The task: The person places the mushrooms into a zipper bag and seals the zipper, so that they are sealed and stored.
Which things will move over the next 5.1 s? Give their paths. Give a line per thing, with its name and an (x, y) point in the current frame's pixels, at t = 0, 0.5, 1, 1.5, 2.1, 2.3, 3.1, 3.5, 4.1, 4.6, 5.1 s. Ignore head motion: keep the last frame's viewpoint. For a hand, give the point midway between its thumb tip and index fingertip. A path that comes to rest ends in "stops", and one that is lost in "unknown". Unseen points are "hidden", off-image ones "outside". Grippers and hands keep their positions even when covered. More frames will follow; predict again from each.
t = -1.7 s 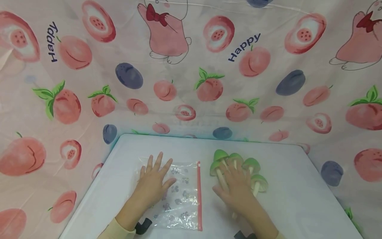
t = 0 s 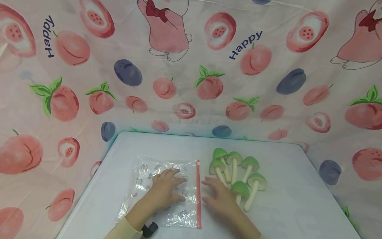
left hand: (187, 188) (190, 193) (189, 195) (187, 193) (185, 189) (185, 189) (184, 187) (183, 186) (182, 185) (180, 185) (184, 190)

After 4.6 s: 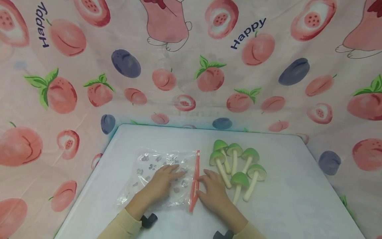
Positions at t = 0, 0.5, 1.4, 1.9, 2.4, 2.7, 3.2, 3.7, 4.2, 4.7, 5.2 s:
left hand: (180, 178) (184, 182) (192, 184) (189, 185) (188, 185) (186, 186) (184, 189) (185, 185) (186, 185) (187, 184) (190, 183)

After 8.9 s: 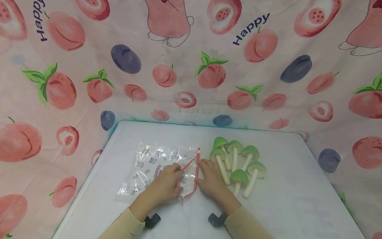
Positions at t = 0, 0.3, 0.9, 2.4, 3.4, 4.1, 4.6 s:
left hand: (185, 179) (185, 180) (184, 180) (183, 175) (183, 172) stops

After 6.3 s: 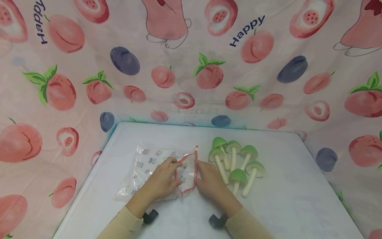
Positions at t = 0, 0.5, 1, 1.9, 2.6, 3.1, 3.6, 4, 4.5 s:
right hand: (196, 169) (198, 169) (203, 163) (212, 153) (221, 147) (222, 147) (222, 149) (220, 148) (218, 150)

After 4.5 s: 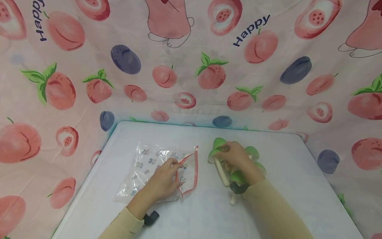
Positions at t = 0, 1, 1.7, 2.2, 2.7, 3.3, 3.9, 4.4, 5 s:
green-capped toy mushroom: (219, 165) (219, 165) (219, 166) (218, 167) (217, 168) (213, 167) (207, 166) (203, 164) (198, 162)
right hand: (219, 151) (217, 152) (216, 153) (215, 154) (214, 154) (212, 153) (209, 153) stops

